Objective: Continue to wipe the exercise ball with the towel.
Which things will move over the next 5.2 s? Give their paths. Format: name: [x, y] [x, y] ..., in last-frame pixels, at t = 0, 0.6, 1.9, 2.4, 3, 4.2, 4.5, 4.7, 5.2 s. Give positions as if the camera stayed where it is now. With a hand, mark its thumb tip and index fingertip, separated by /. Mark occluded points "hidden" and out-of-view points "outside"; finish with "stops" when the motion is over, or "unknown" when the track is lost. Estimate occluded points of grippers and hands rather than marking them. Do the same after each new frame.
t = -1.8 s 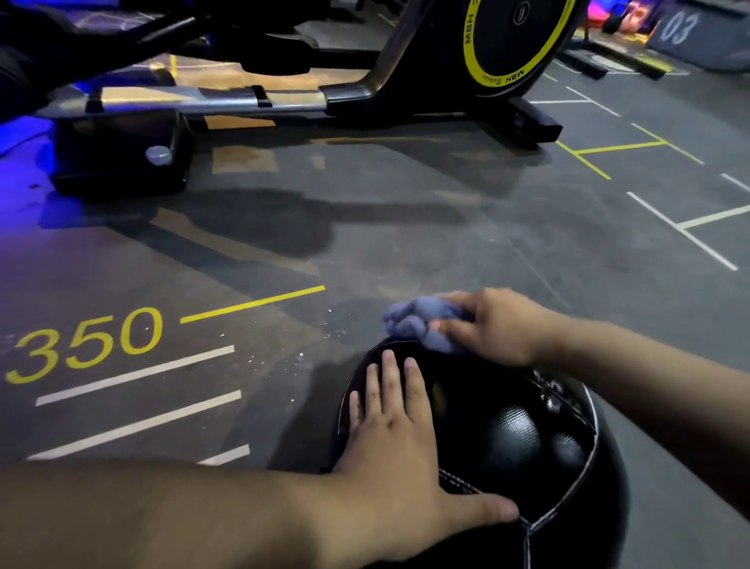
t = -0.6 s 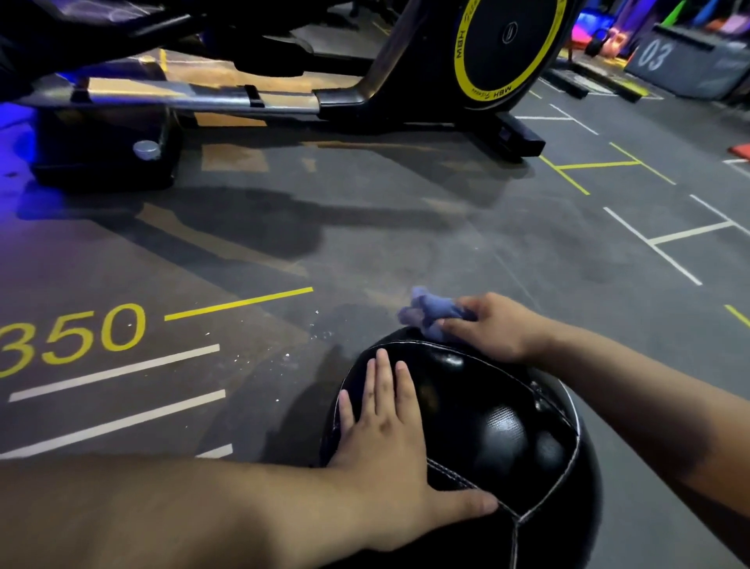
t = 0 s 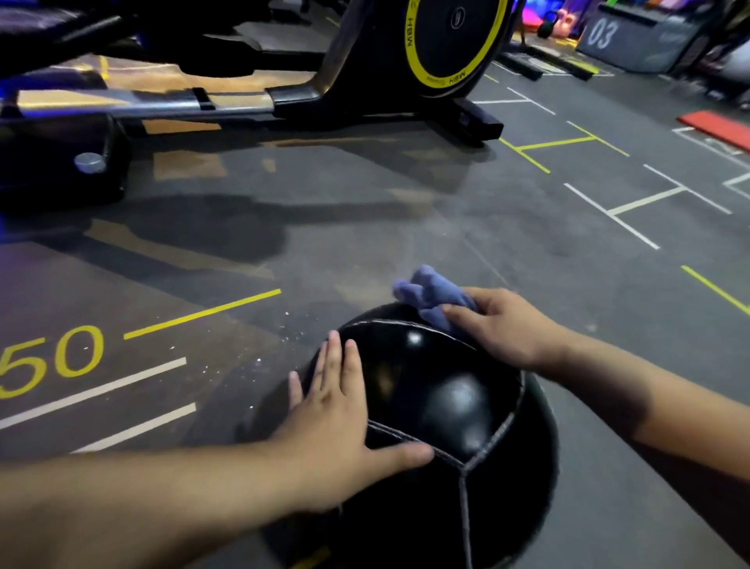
black exercise ball with white stitching: [424, 443] [421, 427] [369, 416] [357, 409] [349, 416] [356, 413] [344, 424] stops
blue towel: [434, 294] [448, 288] [454, 249] [425, 299] [367, 350] [399, 285] [379, 331] [339, 416] [386, 289]
left hand: [430, 453]/[348, 336] [390, 422]/[327, 324] [364, 380]/[332, 285] [360, 361]/[335, 275] [315, 357]/[329, 276] [340, 349]/[324, 318] [322, 345]/[317, 326] [301, 355]/[302, 334] [303, 349]/[306, 327]
right hand: [441, 311]/[431, 301] [454, 297]/[444, 291] [490, 210]/[464, 225] [434, 256]/[408, 283] [353, 413]/[351, 331] [392, 280]/[388, 293] [376, 391]/[359, 337] [347, 476]/[314, 413] [388, 305]/[376, 292]

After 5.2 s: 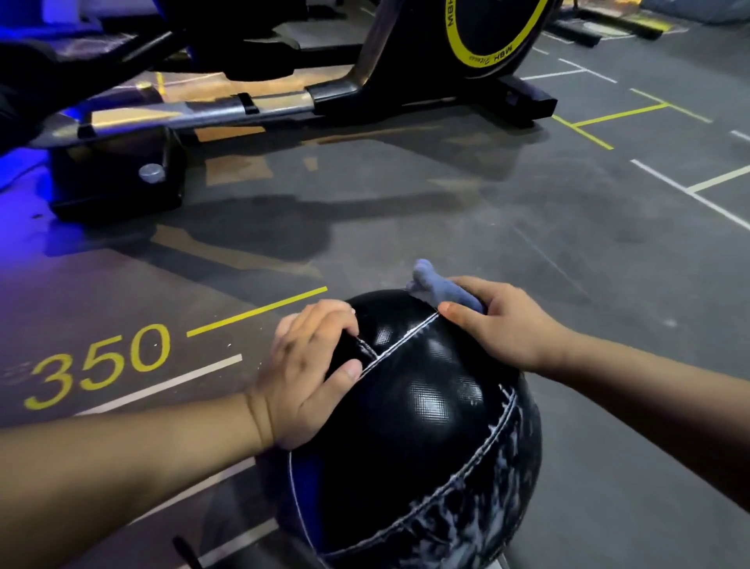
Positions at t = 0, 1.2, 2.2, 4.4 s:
black exercise ball with white stitching: [401, 436] [399, 432] [405, 405] [400, 441]
blue towel: [439, 289] [407, 359] [488, 286] [561, 300]
left hand: [356, 354]/[357, 330] [360, 328]/[366, 314] [372, 272]/[379, 279] [396, 416]/[439, 321]
right hand: [442, 306]/[428, 292] [417, 404]/[392, 350] [484, 280]/[477, 282] [550, 257]/[540, 263]

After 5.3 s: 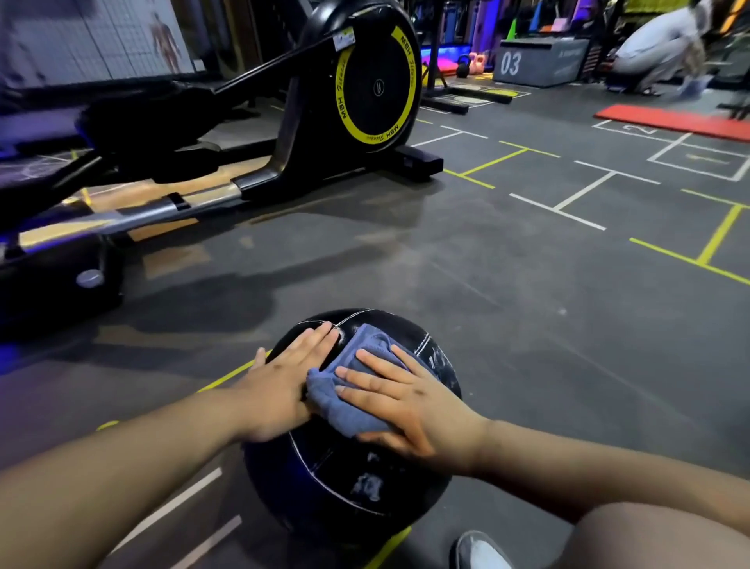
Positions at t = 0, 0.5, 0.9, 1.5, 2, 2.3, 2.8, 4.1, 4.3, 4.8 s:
black exercise ball with white stitching: [352, 428] [362, 415] [356, 409] [347, 395] stops
blue towel: [354, 381] [414, 314] [400, 308] [359, 369] [396, 311] [364, 425] [381, 334] [389, 340] [381, 349] [405, 319]
left hand: [330, 398]/[335, 327] [346, 387]/[336, 325] [352, 325]/[348, 309] [330, 297]/[335, 291] [318, 300]/[327, 292] [304, 303]/[312, 293] [327, 301]/[332, 290] [322, 300]/[328, 288] [321, 298]/[328, 288] [319, 306]/[324, 293]
right hand: [362, 427]/[342, 379] [407, 310]/[400, 315] [395, 300]/[387, 305] [373, 396]/[350, 357] [396, 331]/[396, 313] [372, 452]/[351, 420] [396, 307]/[400, 303] [388, 319]/[390, 293] [369, 356]/[374, 310] [397, 313]/[393, 292]

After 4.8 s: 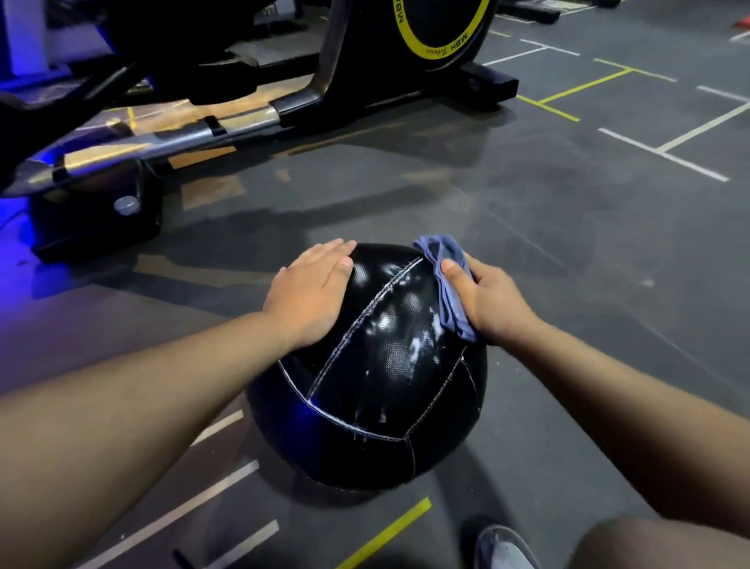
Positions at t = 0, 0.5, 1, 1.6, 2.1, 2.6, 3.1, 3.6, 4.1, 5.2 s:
black exercise ball with white stitching: [367, 367] [363, 367] [366, 368] [369, 381] [367, 401] [358, 394] [354, 395] [366, 370] [364, 373] [349, 383]
blue towel: [450, 282] [417, 305] [398, 383] [404, 382] [431, 355] [399, 394] [392, 352] [388, 306] [406, 334] [397, 352]
left hand: [342, 256]/[352, 239] [340, 255]/[347, 237] [340, 261]/[348, 240] [349, 293]/[359, 257] [351, 337]/[362, 284] [344, 318]/[340, 271] [331, 275]/[338, 248] [333, 209]/[338, 232] [361, 243]/[351, 235] [370, 304]/[382, 267]
right hand: [439, 273]/[438, 244] [417, 291]/[414, 253] [399, 384]/[377, 345] [400, 392]/[375, 348] [431, 364]/[420, 320] [392, 413]/[371, 361] [381, 384]/[360, 338] [361, 312]/[354, 270] [396, 336]/[389, 288] [399, 347]/[403, 303]

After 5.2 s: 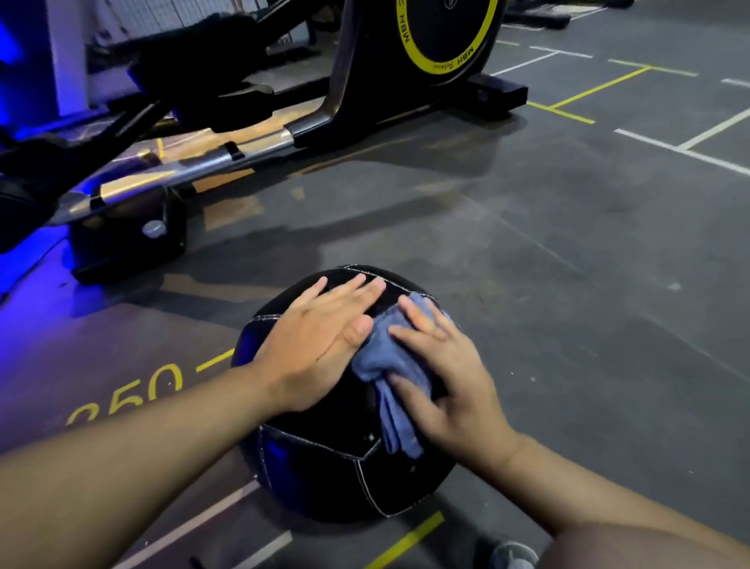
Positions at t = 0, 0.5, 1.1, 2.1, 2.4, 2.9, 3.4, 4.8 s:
black exercise ball with white stitching: [348, 394] [334, 374] [331, 366] [332, 374] [329, 375] [324, 375] [303, 399] [310, 375]
blue towel: [395, 364] [364, 391] [351, 384] [353, 347] [355, 310] [379, 327] [366, 353] [329, 354]
left hand: [365, 317]/[380, 281] [323, 282]/[345, 262] [319, 266]/[340, 251] [306, 255]/[336, 249] [309, 272]/[335, 254] [325, 296]/[333, 263] [261, 342]/[283, 296] [294, 267]/[306, 251]
right hand: [397, 359]/[400, 316] [360, 416]/[333, 383] [344, 417]/[309, 390] [344, 376]/[319, 346] [365, 310]/[352, 283] [384, 324]/[372, 295] [373, 376]/[353, 343] [321, 396]/[283, 371]

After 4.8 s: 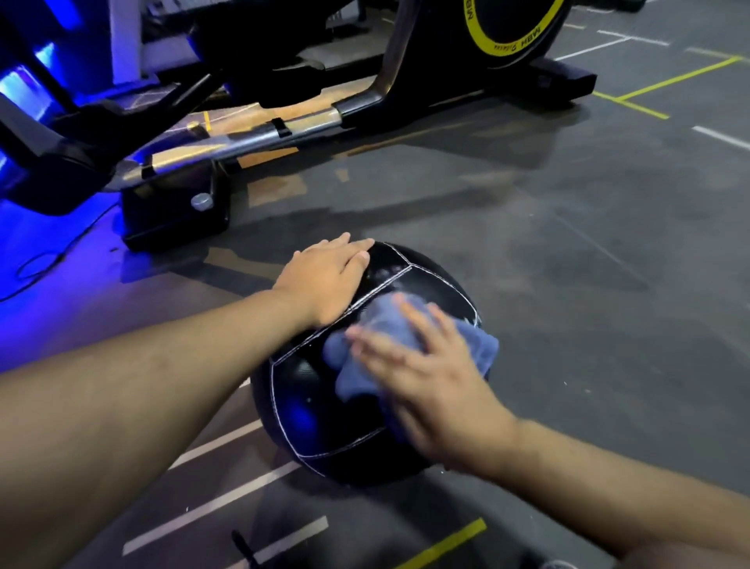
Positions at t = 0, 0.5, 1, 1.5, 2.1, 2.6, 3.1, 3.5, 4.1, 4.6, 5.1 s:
black exercise ball with white stitching: [368, 365] [364, 372] [366, 370] [358, 371] [355, 365] [330, 372] [321, 362] [324, 359] [330, 360] [327, 358] [322, 358]
blue towel: [398, 347] [436, 305] [462, 307] [412, 330] [404, 346] [413, 327] [394, 336] [407, 304] [418, 302] [412, 303] [390, 321]
left hand: [362, 251]/[371, 235] [345, 264]/[354, 247] [342, 265]/[353, 246] [342, 266]/[352, 247] [330, 245]/[321, 242] [343, 277]/[329, 247] [333, 258]/[321, 238] [340, 253]/[320, 234] [352, 254]/[327, 236] [361, 256]/[333, 232] [352, 255]/[324, 233]
right hand: [388, 390]/[350, 360] [451, 302]/[438, 271] [467, 309]/[451, 284] [428, 334]/[406, 307] [402, 365]/[380, 328] [422, 331]/[416, 295] [407, 355]/[390, 320] [419, 309]/[404, 275] [436, 308]/[416, 272] [430, 301]/[409, 270] [399, 323]/[386, 293]

